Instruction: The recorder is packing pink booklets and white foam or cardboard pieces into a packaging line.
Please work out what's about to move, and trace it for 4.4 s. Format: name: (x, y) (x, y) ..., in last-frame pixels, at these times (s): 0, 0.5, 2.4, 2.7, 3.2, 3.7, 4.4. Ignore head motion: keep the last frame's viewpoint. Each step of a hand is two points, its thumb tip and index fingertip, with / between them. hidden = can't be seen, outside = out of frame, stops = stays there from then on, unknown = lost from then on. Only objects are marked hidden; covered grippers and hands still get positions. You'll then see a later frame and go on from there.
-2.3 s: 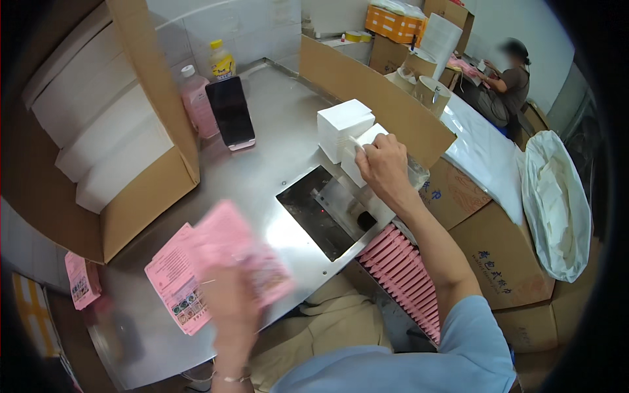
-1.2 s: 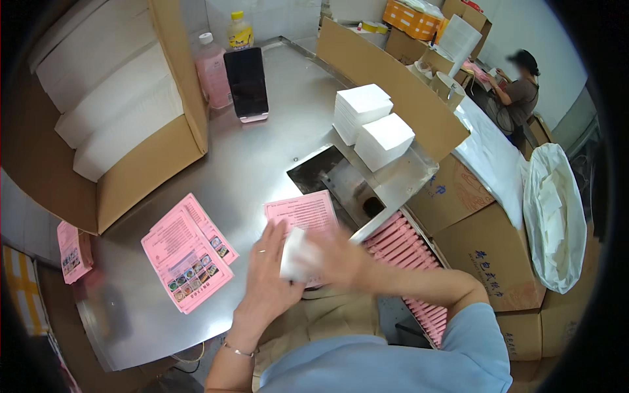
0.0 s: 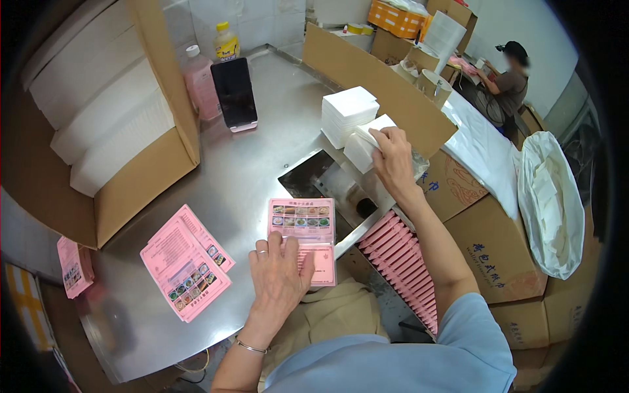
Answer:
pink printed sleeve: (302, 241) (302, 203) hidden hidden hidden hidden hidden
pink printed sleeve: (185, 269) (185, 269) (301, 250) (304, 207) (345, 193) hidden hidden
pink printed sleeve: hidden hidden (186, 270) (186, 270) (186, 263) (297, 238) (307, 242)
left hand: (311, 259)/(294, 241) (289, 265)/(285, 230) (297, 274)/(287, 243) (283, 272)/(280, 231) (187, 291)/(180, 273) (296, 259)/(297, 251) (305, 263)/(303, 248)
right hand: (370, 150)/(368, 137) (302, 204)/(297, 190) (344, 218)/(333, 196) (306, 208)/(299, 194) (359, 154)/(365, 150) (371, 149)/(371, 142) (361, 166)/(356, 152)

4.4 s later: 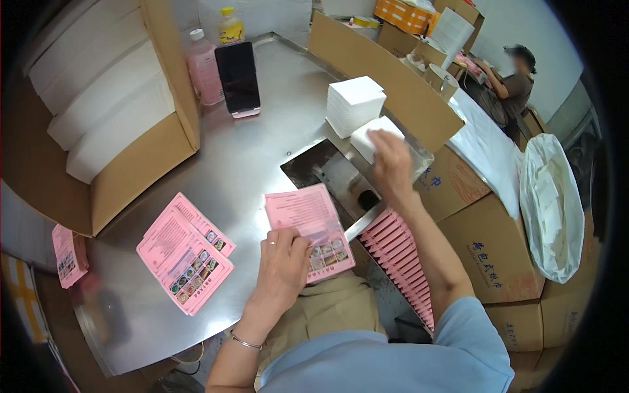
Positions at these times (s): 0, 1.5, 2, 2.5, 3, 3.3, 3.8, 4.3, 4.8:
pink printed sleeve: (310, 232) (297, 194) (351, 184) hidden hidden hidden hidden hidden hidden
pink printed sleeve: (184, 260) (184, 260) (183, 254) (294, 213) (292, 220) (301, 231) (302, 197) (347, 185) hidden
pink printed sleeve: hidden hidden hidden (184, 258) (184, 258) (184, 258) (184, 258) (186, 254) (279, 226)
small bunch of white tissues: hidden hidden (370, 140) (293, 258) hidden hidden hidden hidden hidden
small bunch of white tissues: hidden hidden hidden hidden hidden hidden hidden (365, 147) (287, 254)
left hand: (307, 254)/(305, 239) (297, 258)/(286, 214) (187, 284)/(180, 271) (305, 269)/(282, 225) (300, 246)/(282, 220) (302, 254)/(286, 228) (285, 257)/(282, 218) (187, 283)/(184, 272) (293, 267)/(276, 229)
right hand: (366, 157)/(362, 143) (304, 202)/(299, 194) (370, 147)/(375, 140) (307, 261)/(292, 244) (367, 152)/(372, 147) (377, 154)/(375, 142) (302, 198)/(300, 191) (367, 156)/(372, 149) (297, 266)/(284, 253)

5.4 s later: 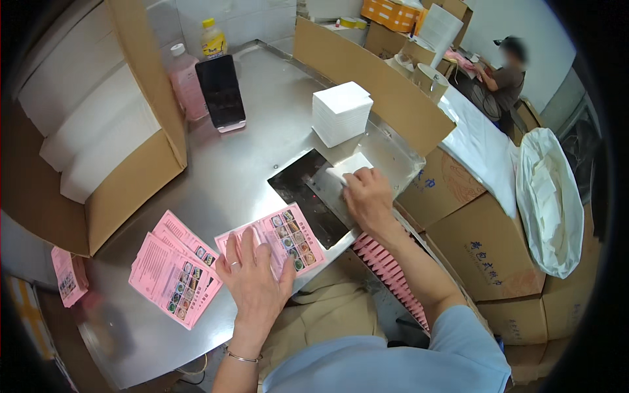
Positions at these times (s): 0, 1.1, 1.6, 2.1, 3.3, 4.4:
pink printed sleeve: (271, 244) (304, 244) (292, 203) hidden hidden hidden
pink printed sleeve: (171, 280) (171, 280) (171, 280) hidden (280, 216) (267, 227)
tall white tissue stack: (341, 113) (341, 113) (341, 113) (330, 111) (371, 146) (371, 146)
left hand: (290, 262)/(270, 238) (302, 266)/(285, 245) (273, 266)/(263, 230) (182, 280)/(162, 269) (301, 265)/(272, 225) (285, 272)/(262, 227)
right hand: (351, 182)/(356, 173) (343, 125)/(334, 106) (291, 203)/(291, 195) (302, 139)/(314, 108) (286, 243)/(281, 233) (273, 239)/(265, 231)

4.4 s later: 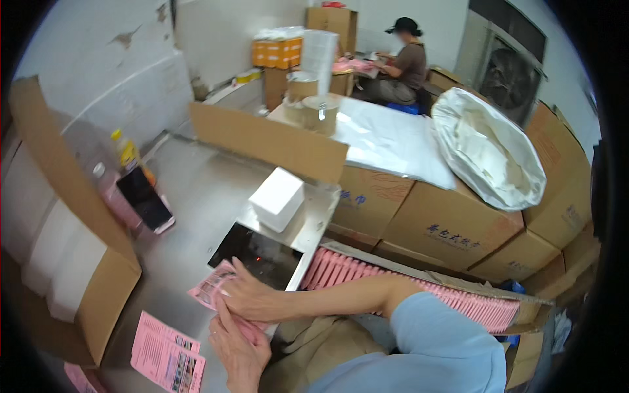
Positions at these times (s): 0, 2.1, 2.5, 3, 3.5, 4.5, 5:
pink printed sleeve: (167, 359) (241, 302) (255, 307) (230, 274) (236, 291) (282, 253) hidden
pink printed sleeve: hidden (167, 356) (167, 356) (167, 356) (167, 356) (216, 325) (254, 307)
small bunch of white tissues: hidden (280, 187) (275, 196) (230, 266) (238, 291) hidden hidden
small bunch of white tissues: hidden hidden hidden hidden hidden (276, 202) (251, 245)
left hand: (255, 330)/(219, 300) (270, 326)/(228, 312) (261, 327)/(243, 309) (250, 324)/(225, 296) (253, 323)/(220, 291) (223, 345)/(216, 338) (262, 328)/(248, 314)
right hand: (235, 307)/(226, 302) (278, 199)/(284, 197) (283, 218)/(269, 203) (237, 282)/(217, 268) (244, 310)/(228, 300) (282, 206)/(282, 199) (273, 254)/(257, 239)

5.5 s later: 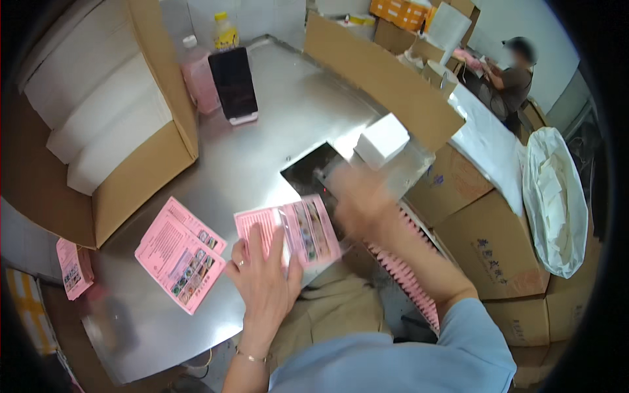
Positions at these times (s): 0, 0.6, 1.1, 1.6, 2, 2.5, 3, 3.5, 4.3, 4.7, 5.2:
pink printed sleeve: (288, 234) (308, 240) (322, 193) (350, 188) hidden hidden hidden hidden hidden hidden hidden
pink printed sleeve: (180, 261) (180, 261) (180, 261) (196, 251) (308, 242) (282, 237) (294, 239) (292, 199) (357, 196) hidden hidden
pink printed sleeve: hidden hidden hidden hidden (183, 263) (183, 263) (183, 263) (183, 263) (290, 238) (301, 213) (290, 232)
small bunch of white tissues: hidden hidden hidden (367, 140) (376, 140) (288, 223) hidden hidden hidden hidden hidden
left hand: (295, 259)/(277, 226) (310, 271)/(297, 239) (271, 275)/(267, 248) (206, 275)/(203, 265) (304, 263)/(299, 252) (301, 257)/(276, 225) (308, 267)/(286, 241) (301, 267)/(291, 223) (306, 255)/(299, 253) (315, 262)/(287, 220) (311, 251)/(287, 226)
right hand: (337, 208)/(340, 189) (350, 199)/(338, 181) (330, 198)/(333, 196) (371, 145)/(375, 147) (372, 164)/(366, 145) (310, 242)/(299, 226) (379, 153)/(378, 146) (297, 212)/(291, 201) (378, 154)/(375, 144) (301, 244)/(295, 232) (373, 156)/(377, 155)

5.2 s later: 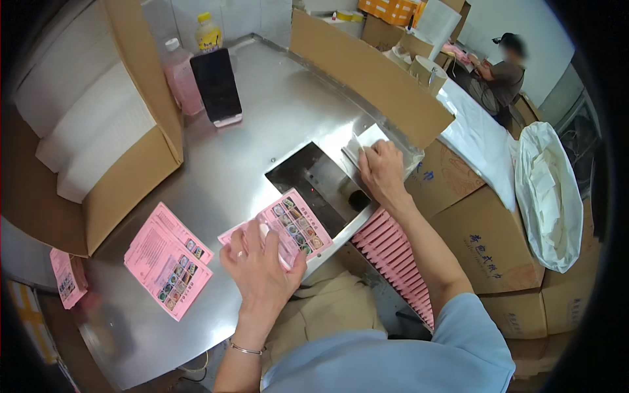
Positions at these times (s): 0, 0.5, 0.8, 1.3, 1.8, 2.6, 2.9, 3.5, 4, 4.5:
pink printed sleeve: (277, 234) (293, 253) (272, 200) (334, 185) hidden hidden hidden hidden hidden hidden
pink printed sleeve: (167, 268) (167, 268) (167, 268) (170, 265) (272, 238) (252, 256) stops
long row of white tissues: (105, 154) (105, 154) (105, 154) (105, 154) (105, 154) (105, 154) (106, 148) (110, 146) (98, 155) (150, 153)
small bunch of white tissues: (356, 149) (296, 214) hidden hidden hidden hidden hidden hidden hidden hidden
small bunch of white tissues: hidden hidden hidden (348, 162) (279, 281) hidden hidden hidden hidden hidden
left hand: (300, 252)/(274, 228) (292, 273)/(275, 237) (289, 259)/(276, 215) (171, 286)/(167, 275) (276, 277)/(258, 241) (154, 217)/(126, 194) (95, 182)/(67, 184) (93, 175)/(67, 178) (84, 187)/(58, 181) (120, 229)/(74, 210)
right hand: (360, 153)/(364, 152) (322, 235)/(308, 219) (283, 213)/(273, 190) (348, 180)/(352, 165) (286, 286)/(275, 275) (143, 153)/(147, 115) (134, 123)/(161, 94) (138, 130)/(149, 93) (134, 131)/(146, 98) (226, 131)/(239, 83)

